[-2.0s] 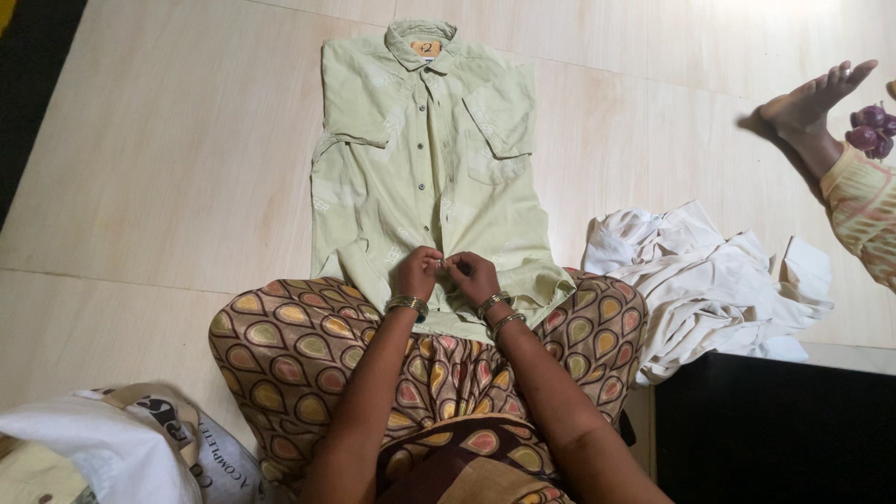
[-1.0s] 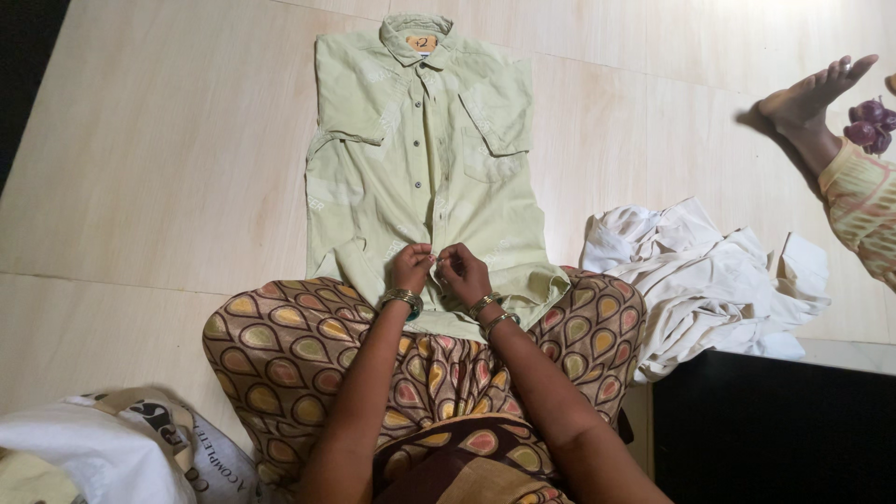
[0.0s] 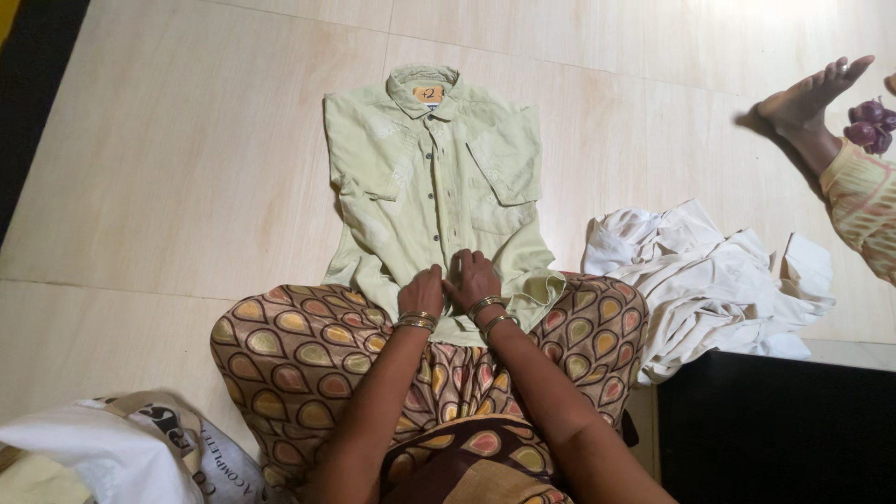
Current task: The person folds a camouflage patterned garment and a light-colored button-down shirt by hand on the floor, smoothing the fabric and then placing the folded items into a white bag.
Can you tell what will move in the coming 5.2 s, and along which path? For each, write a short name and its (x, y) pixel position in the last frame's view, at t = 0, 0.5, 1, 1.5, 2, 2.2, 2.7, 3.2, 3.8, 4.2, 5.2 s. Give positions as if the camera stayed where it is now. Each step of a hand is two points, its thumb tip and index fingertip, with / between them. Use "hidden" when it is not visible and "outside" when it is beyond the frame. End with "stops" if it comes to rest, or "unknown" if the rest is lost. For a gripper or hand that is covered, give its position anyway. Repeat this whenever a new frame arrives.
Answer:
light green button-down shirt: (438, 207) (439, 208) (440, 209) (437, 207) (439, 204) (437, 202) (435, 205) (434, 204) (440, 223) stops
left hand: (437, 281)/(435, 275) (440, 282)/(438, 278) (445, 272)/(446, 265) (445, 268)/(446, 252) (448, 270)/(449, 254) (444, 267)/(445, 254) (440, 267)/(441, 260) (444, 270)/(443, 260) (451, 294)/(447, 292) (442, 276)/(438, 269) (443, 267)/(441, 264)
right hand: (446, 282)/(459, 259) (449, 288)/(455, 260) (457, 267)/(464, 265) (454, 270)/(461, 262) (455, 270)/(460, 254) (452, 270)/(458, 254) (448, 269)/(450, 258) (453, 265)/(454, 260) (462, 263)/(465, 256) (453, 270)/(459, 266) (446, 274)/(454, 272)

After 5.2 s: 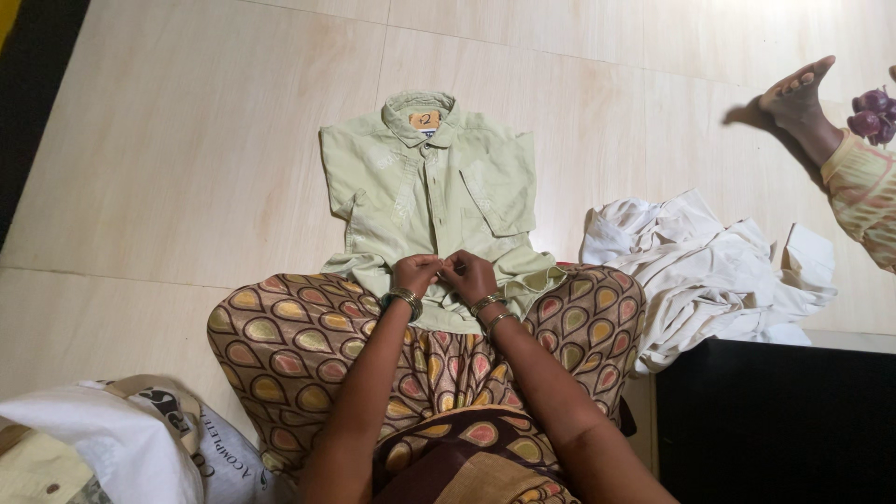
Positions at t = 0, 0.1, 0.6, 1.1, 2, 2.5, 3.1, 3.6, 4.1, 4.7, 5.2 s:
light green button-down shirt: (431, 221) (431, 223) (427, 223) (427, 237) (429, 236) (426, 238) (429, 237) (431, 235) (428, 235) (431, 242) (436, 250)
left hand: (439, 262)/(437, 259) (438, 261)/(436, 257) (439, 262)/(437, 254) (452, 297)/(452, 293) (426, 281)/(428, 269) (427, 276)/(427, 270) (434, 264)/(437, 255) (436, 267)/(435, 261) (432, 265)/(429, 254) (448, 287)/(444, 283) (434, 275)/(428, 268)
right hand: (441, 268)/(449, 266) (441, 268)/(449, 264) (449, 259)/(452, 260) (445, 260)/(459, 250) (451, 268)/(456, 252) (445, 277)/(444, 259) (451, 265)/(452, 253) (439, 278)/(443, 257) (444, 270)/(444, 259) (451, 261)/(461, 253) (456, 271)/(457, 259)

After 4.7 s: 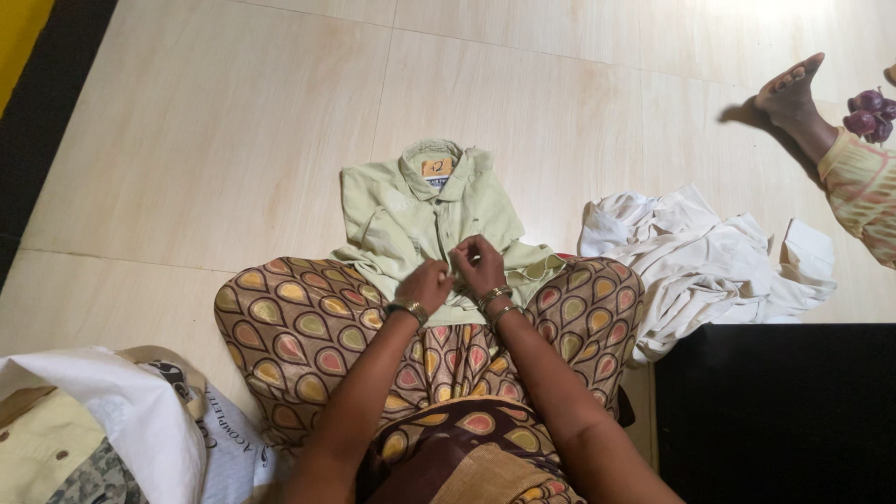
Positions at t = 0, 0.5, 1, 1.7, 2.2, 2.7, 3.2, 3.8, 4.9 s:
light green button-down shirt: (434, 235) (439, 244) (440, 244) (439, 239) (439, 236) (440, 236) (441, 236) (441, 234) (448, 216)
left hand: (450, 279)/(446, 276) (436, 269)/(431, 262) (440, 271)/(426, 268) (436, 271)/(435, 267) (443, 264)/(439, 253) (441, 264)/(440, 252) (440, 257)/(438, 245) (441, 258)/(444, 245) (422, 252)/(420, 231)
right hand: (453, 254)/(463, 246) (459, 264)/(459, 252) (458, 257)/(460, 257) (449, 264)/(455, 250) (447, 261)/(452, 250) (447, 265)/(449, 255) (447, 263)/(447, 256) (448, 264)/(452, 262) (435, 271)/(438, 244)

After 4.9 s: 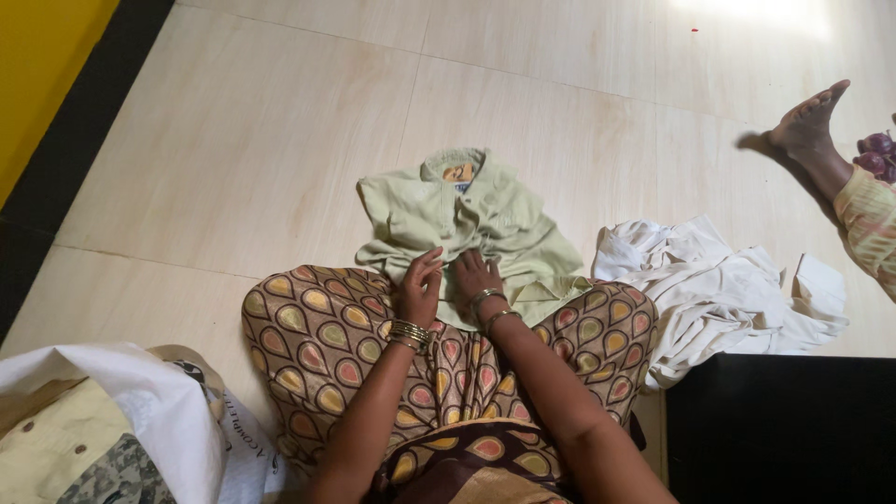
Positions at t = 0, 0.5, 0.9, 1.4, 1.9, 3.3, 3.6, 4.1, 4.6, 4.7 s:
light green button-down shirt: (465, 238) (474, 235) (471, 233) (471, 235) (473, 230) (481, 222) (486, 222) (513, 256) (499, 254) (498, 251)
left hand: (437, 272)/(437, 251) (479, 319)/(483, 301) (479, 343)/(448, 325) (482, 353)/(448, 342) (412, 268)/(384, 257) (457, 279)/(452, 275) (430, 272)/(437, 257) (383, 250)/(386, 229) (377, 255)/(378, 235) (378, 255)/(378, 234)
right hand: (449, 291)/(453, 265) (428, 305)/(436, 304) (444, 317)/(461, 319) (455, 327)/(463, 324) (477, 270)/(475, 267) (525, 309)/(525, 295) (597, 281)/(598, 268) (747, 290)/(753, 285) (469, 379)/(474, 345) (478, 372)/(487, 336)

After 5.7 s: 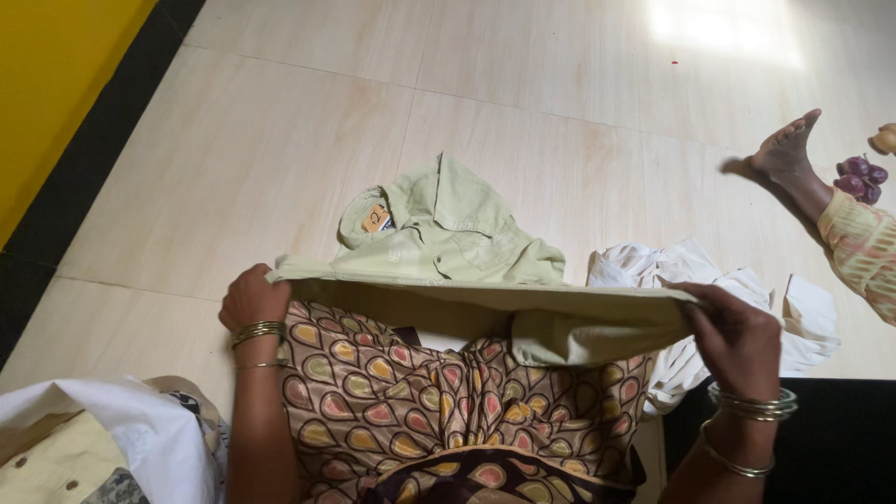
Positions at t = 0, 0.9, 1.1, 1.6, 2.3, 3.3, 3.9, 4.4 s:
light green button-down shirt: (462, 266) (470, 205) (433, 174) (419, 155) (432, 163) (439, 187) (440, 187) (438, 152)
left hand: (286, 275)/(279, 273) (386, 131)/(357, 85) (416, 242)/(400, 209) (396, 287)/(394, 241) (399, 296)/(380, 237) (387, 300)/(348, 276) (446, 307)/(435, 278) (437, 306)/(433, 280)
right hand: (682, 303)/(678, 285) (633, 124)/(681, 94) (506, 236)/(522, 200) (505, 254)/(510, 220) (523, 268)/(539, 250) (542, 301)/(554, 300) (529, 289)/(538, 278) (485, 249)/(498, 224)

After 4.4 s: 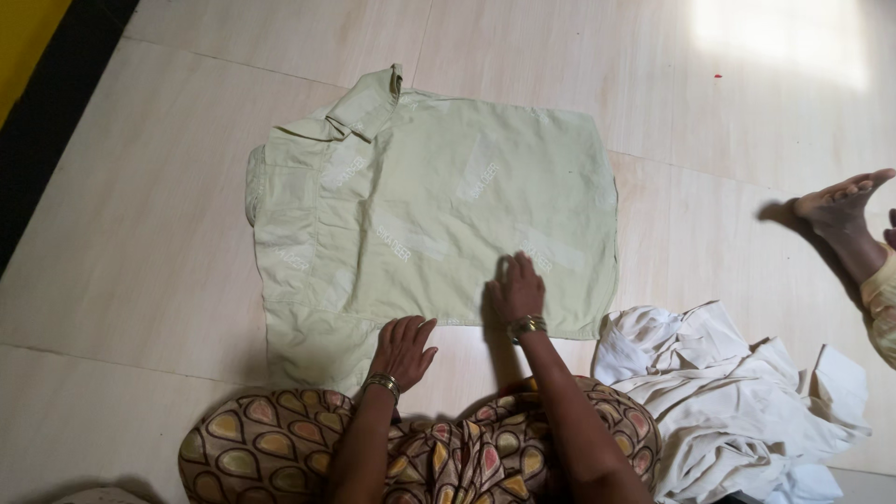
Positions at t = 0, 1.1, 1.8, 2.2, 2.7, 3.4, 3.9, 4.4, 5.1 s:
light green button-down shirt: (434, 217) (434, 217) (434, 217) (434, 217) (434, 217) (434, 217) (434, 217) (434, 217) (482, 269)
left hand: (433, 351)/(430, 320) (436, 355)/(442, 333) (437, 353)/(440, 324) (438, 360)/(437, 338) (437, 355)/(442, 329) (437, 355)/(441, 329) (437, 359)/(436, 340) (437, 356)/(443, 329) (332, 386)/(295, 373)
right hand: (491, 283)/(508, 255) (420, 243)/(428, 208) (576, 224)/(606, 212) (388, 265)/(400, 228) (535, 231)/(562, 214) (606, 255)/(642, 244) (384, 266)/(394, 226) (591, 289)/(632, 265) (591, 333)/(611, 318)

